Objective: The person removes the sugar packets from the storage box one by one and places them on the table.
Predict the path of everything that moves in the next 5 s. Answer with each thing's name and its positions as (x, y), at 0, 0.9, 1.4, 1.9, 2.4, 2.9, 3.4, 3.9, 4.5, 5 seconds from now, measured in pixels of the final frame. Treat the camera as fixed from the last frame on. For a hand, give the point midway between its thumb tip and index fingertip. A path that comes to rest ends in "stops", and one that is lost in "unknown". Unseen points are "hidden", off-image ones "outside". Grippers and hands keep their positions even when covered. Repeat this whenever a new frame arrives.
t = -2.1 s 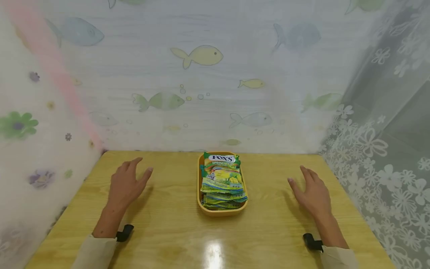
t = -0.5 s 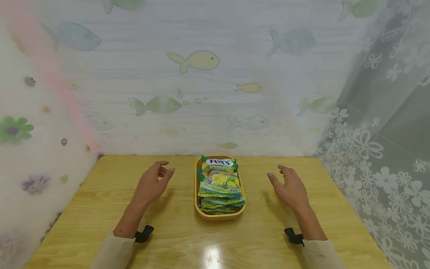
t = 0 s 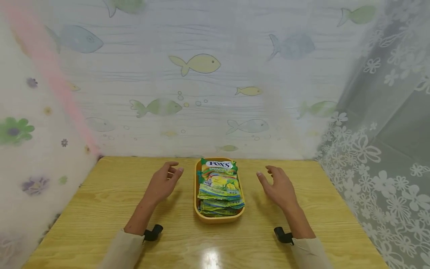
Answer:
left hand: (179, 166) (191, 169) (195, 171) (195, 173) stops
right hand: (260, 170) (243, 168) (235, 171) (231, 173) (232, 175) (230, 174) (227, 180) (224, 176) (228, 173) (233, 169)

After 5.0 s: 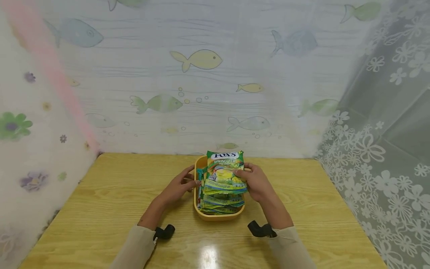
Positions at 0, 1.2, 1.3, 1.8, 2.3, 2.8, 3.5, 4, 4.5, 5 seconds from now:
green Fox's candy packet: (225, 172) (241, 162) (242, 162) (248, 161) (251, 161) (251, 160) (254, 159) (257, 164) (258, 166) (257, 168)
right hand: (234, 168) (251, 159) (252, 159) (256, 158) (260, 158) (261, 156) (263, 155) (266, 160) (267, 162) (266, 164)

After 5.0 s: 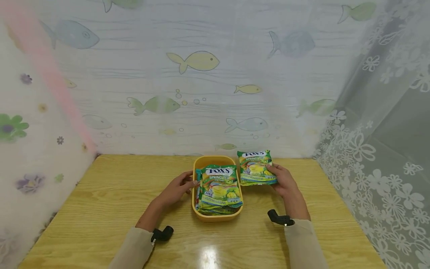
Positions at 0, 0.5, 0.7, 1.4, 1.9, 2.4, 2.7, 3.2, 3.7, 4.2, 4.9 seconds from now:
right hand: (265, 163) (264, 165) (264, 165) (265, 168) (266, 168) (267, 169) (271, 169) (271, 164) (266, 159) (256, 160) (247, 161)

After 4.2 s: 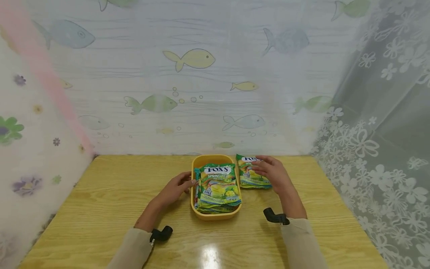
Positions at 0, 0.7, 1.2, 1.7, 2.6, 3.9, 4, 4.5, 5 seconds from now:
right hand: (255, 158) (245, 160) (239, 162) (235, 163) (233, 163) (226, 167) (226, 167) (225, 172) (225, 173)

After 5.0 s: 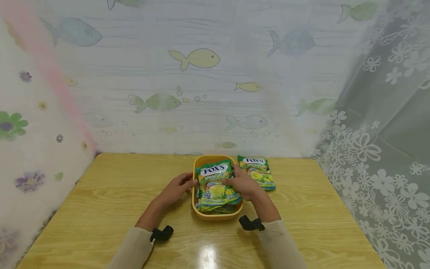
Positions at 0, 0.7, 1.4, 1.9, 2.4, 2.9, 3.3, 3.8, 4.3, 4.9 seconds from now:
green Fox's candy packet: (218, 184) (220, 183) (227, 177) (230, 172) (236, 169) (238, 165) (241, 164) (247, 164) (254, 163) (264, 161)
right hand: (226, 172) (228, 172) (233, 164) (237, 161) (244, 159) (246, 157) (251, 156) (256, 157) (263, 155) (274, 154)

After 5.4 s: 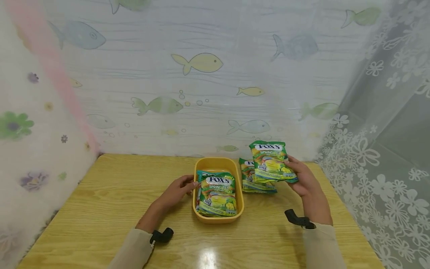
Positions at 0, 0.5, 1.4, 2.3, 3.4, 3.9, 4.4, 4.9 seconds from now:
green Fox's candy packet: (271, 161) (277, 161) (286, 162) (291, 167) (292, 173) (292, 174) stops
right hand: (282, 156) (287, 157) (297, 159) (301, 165) (304, 170) (303, 172) stops

